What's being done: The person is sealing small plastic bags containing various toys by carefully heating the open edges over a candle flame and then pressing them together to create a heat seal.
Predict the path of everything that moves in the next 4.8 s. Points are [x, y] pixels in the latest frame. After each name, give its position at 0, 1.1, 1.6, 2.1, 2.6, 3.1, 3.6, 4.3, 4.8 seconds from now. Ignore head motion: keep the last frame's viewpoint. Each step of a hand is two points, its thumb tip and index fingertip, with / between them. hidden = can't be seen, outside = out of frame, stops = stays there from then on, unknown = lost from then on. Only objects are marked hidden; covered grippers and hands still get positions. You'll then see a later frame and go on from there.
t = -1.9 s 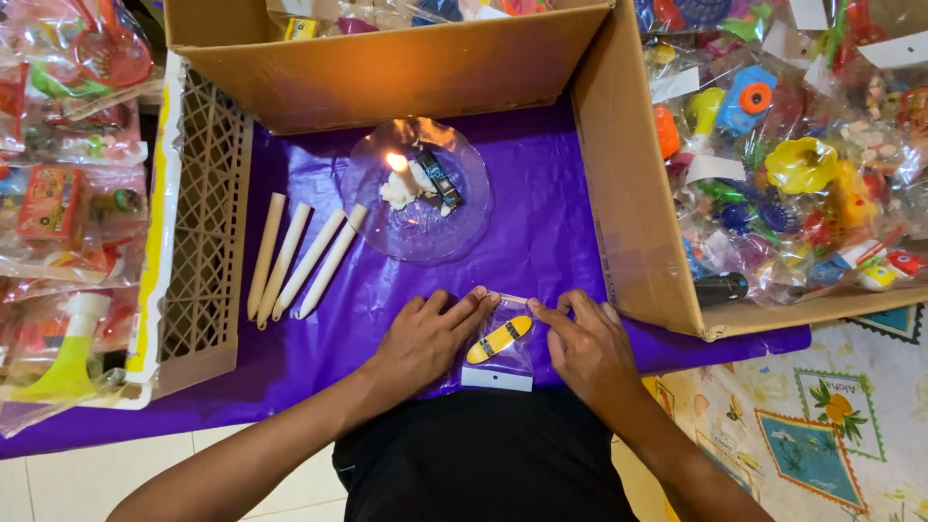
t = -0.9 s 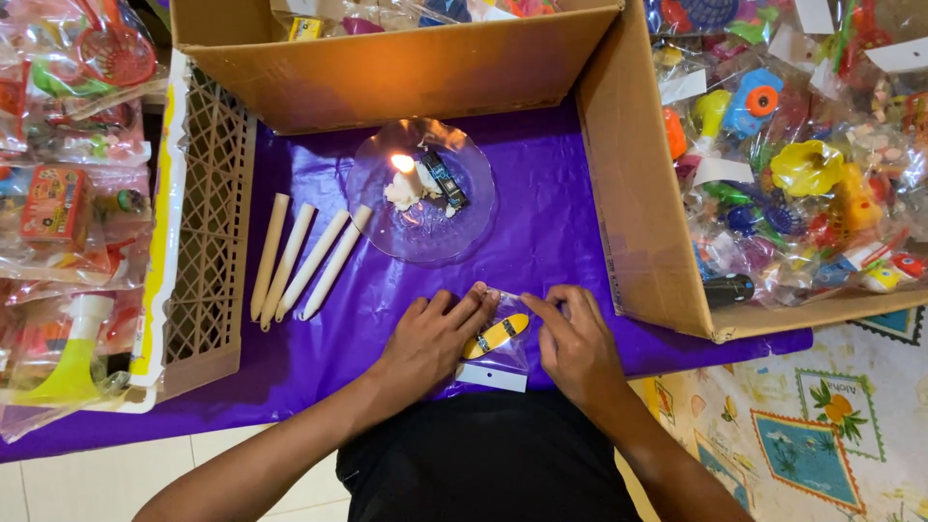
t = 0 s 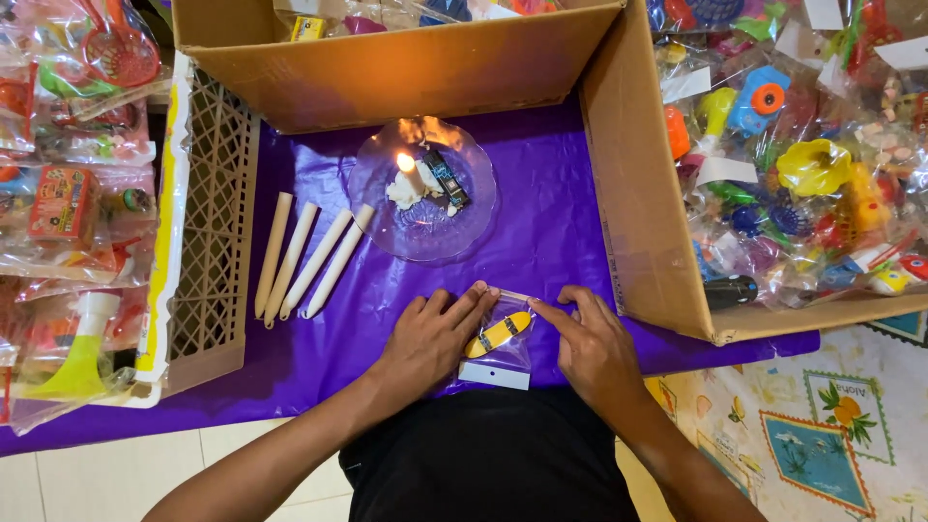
clear bag with yellow toy skateboard: [499, 336] [499, 337] [498, 336] [491, 336] [467, 297] [409, 251] [388, 239] [362, 230] [359, 225]
left hand: [465, 330]/[495, 294] [450, 318]/[485, 291] [450, 313]/[481, 293] [492, 313]/[489, 277] [452, 260]/[451, 263] [383, 207]/[391, 217] [351, 195]/[362, 200] [322, 183]/[328, 192] [316, 175]/[319, 185]
right hand: [571, 321]/[532, 307] [560, 316]/[536, 312] [525, 301]/[523, 291] [524, 303]/[526, 297] [487, 272]/[489, 261] [426, 207]/[428, 206] [414, 191]/[418, 190] [389, 179]/[388, 187] [386, 176]/[395, 194]

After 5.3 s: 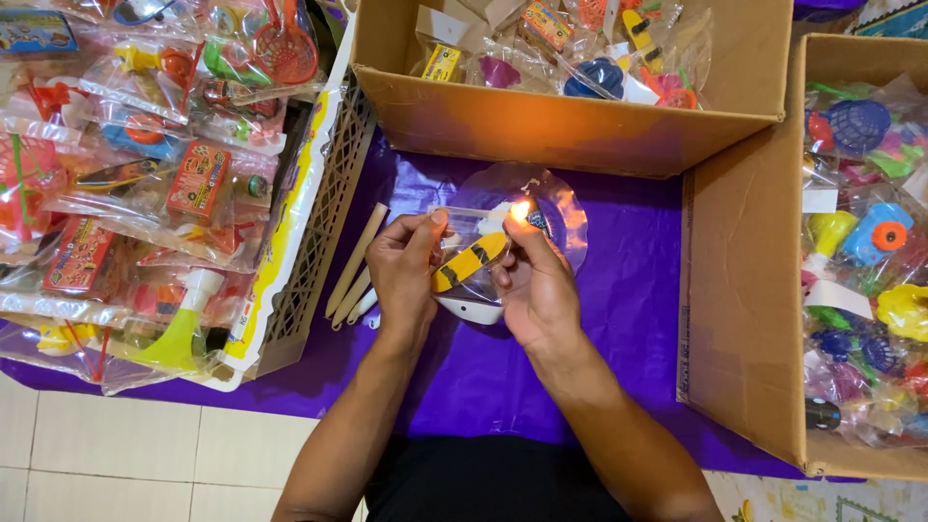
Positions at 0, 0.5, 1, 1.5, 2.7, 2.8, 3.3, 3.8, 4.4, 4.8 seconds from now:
clear bag with yellow toy skateboard: [471, 264] [476, 263] [490, 260] [504, 263] [543, 275] [545, 276] [547, 282] [518, 271] [484, 265] [497, 288]
left hand: [447, 212]/[446, 224] [450, 210]/[450, 221] [463, 209]/[463, 220] [481, 213]/[481, 223] [527, 223]/[524, 235] [532, 224]/[529, 235] [539, 222]/[541, 238] [500, 216]/[502, 224] [461, 211]/[464, 223] [467, 251]/[469, 250]
right hand: [509, 223]/[509, 234] [517, 214]/[514, 231] [530, 212]/[528, 236] [547, 215]/[545, 240] [591, 233]/[582, 256] [596, 235]/[585, 258] [601, 247]/[591, 268] [569, 233]/[563, 254] [530, 219]/[527, 244] [532, 287]/[543, 267]

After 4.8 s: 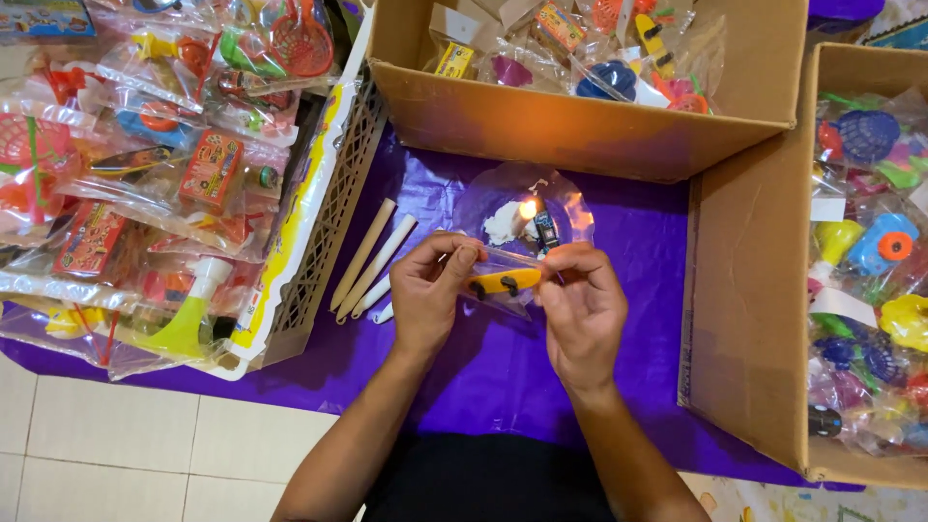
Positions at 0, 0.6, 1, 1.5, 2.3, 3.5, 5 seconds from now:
clear bag with yellow toy skateboard: [505, 283] [526, 301] [538, 300] [540, 301] [538, 287] [548, 274] [530, 263]
left hand: [475, 245]/[477, 244] [506, 262]/[506, 262] [524, 274]/[520, 248] [519, 266]/[516, 226] [522, 243]/[521, 241] [531, 225]/[525, 231] [516, 207]/[511, 214]
right hand: [540, 282]/[551, 263] [563, 285]/[569, 260] [567, 277]/[568, 277] [575, 276]/[569, 276] [584, 263]/[580, 254] [598, 259]/[592, 261] [578, 242]/[579, 255]

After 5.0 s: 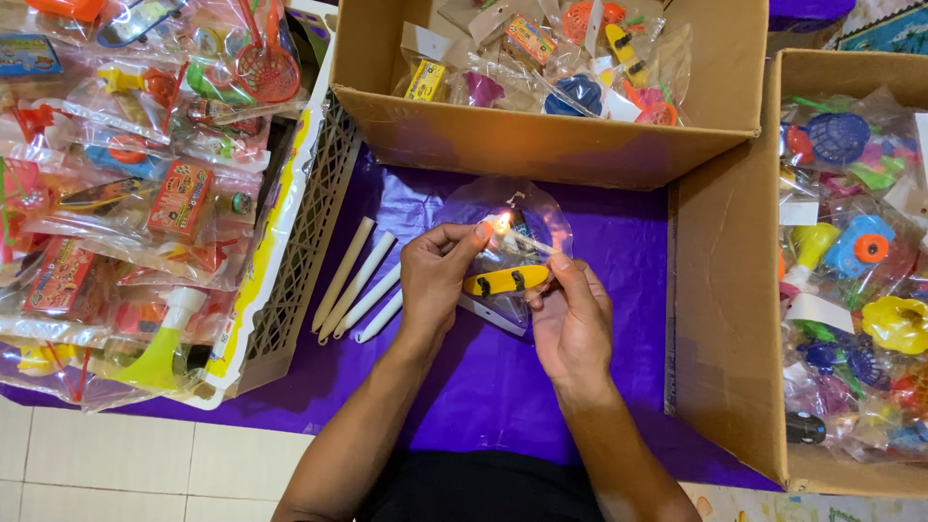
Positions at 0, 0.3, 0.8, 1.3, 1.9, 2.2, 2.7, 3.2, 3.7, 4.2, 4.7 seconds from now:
clear bag with yellow toy skateboard: [506, 280] [498, 277] [485, 271] [468, 266] [449, 264] [448, 262] [490, 275] [498, 322] [503, 348] [521, 360] [522, 379]
left hand: [489, 225]/[487, 231] [480, 223]/[479, 229] [466, 216]/[466, 223] [443, 214]/[445, 219] [419, 214]/[423, 221] [419, 211]/[421, 220] [461, 227]/[464, 234] [509, 323]/[506, 301] [503, 329]/[509, 313] [521, 343]/[522, 338] [526, 344]/[523, 348]
right hand: [553, 258]/[555, 270] [547, 254]/[546, 264] [533, 244]/[531, 254] [513, 238]/[513, 249] [491, 237]/[494, 242] [491, 236]/[494, 242] [534, 256]/[534, 259] [505, 307]/[506, 317] [518, 337]/[525, 307] [529, 342]/[533, 327] [538, 346]/[548, 330]

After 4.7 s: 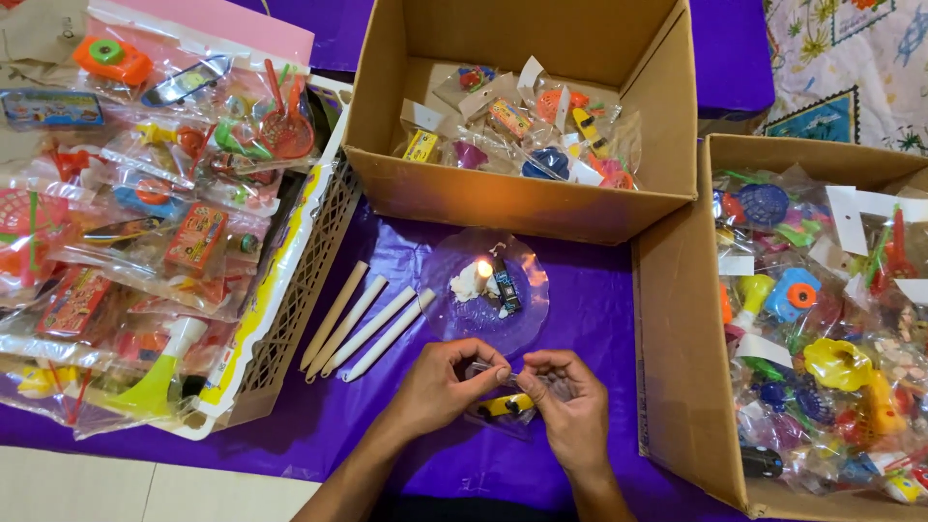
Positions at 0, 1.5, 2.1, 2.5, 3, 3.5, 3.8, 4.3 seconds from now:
clear bag with yellow toy skateboard: [505, 406] [510, 448] [497, 421] [495, 400] [490, 382] [489, 388] [488, 387] [494, 381]
left hand: [508, 371]/[506, 375] [503, 405]/[498, 409] [490, 385]/[490, 378] [483, 374]/[486, 360] [481, 367]/[482, 354] [485, 367]/[489, 341] [485, 367]/[487, 342] [480, 362]/[478, 348]
right hand: [519, 376]/[528, 361] [509, 405]/[506, 410] [497, 388]/[495, 377] [498, 368]/[496, 357] [506, 363]/[500, 352] [505, 355]/[499, 350] [504, 350]/[499, 354] [500, 356]/[499, 349]

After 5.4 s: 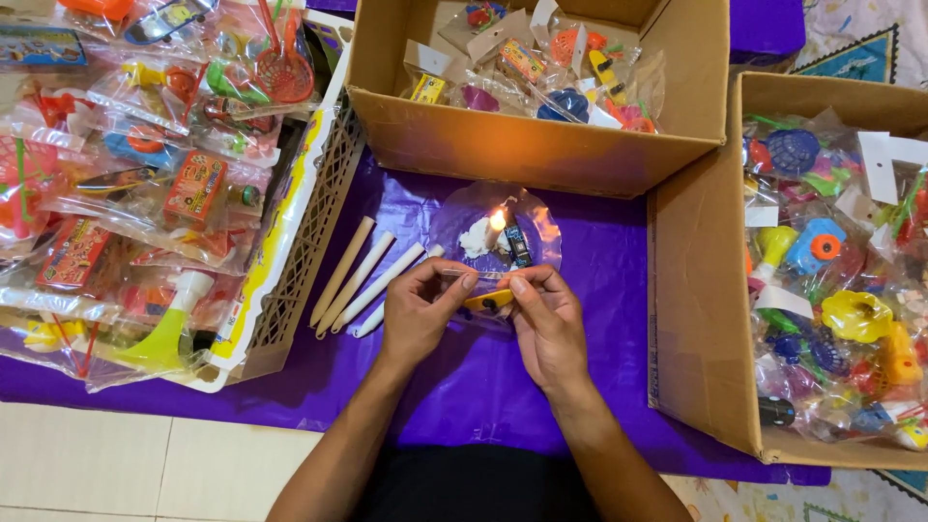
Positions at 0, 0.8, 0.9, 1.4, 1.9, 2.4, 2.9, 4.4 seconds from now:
clear bag with yellow toy skateboard: [490, 300] [475, 281] [475, 278] [466, 272] [456, 264] [457, 267] [456, 265] [475, 260]
left hand: [476, 275]/[477, 270] [462, 248]/[461, 246] [459, 247]/[457, 244] [454, 235]/[454, 239] [437, 224]/[442, 234] [439, 224]/[446, 238] [437, 221]/[440, 231] [461, 211]/[463, 222]
right hand: [514, 279]/[514, 276] [504, 252]/[505, 249] [504, 250]/[505, 247] [496, 242]/[497, 240] [485, 232]/[490, 240] [488, 240]/[487, 245] [485, 237]/[492, 248] [507, 235]/[508, 240]

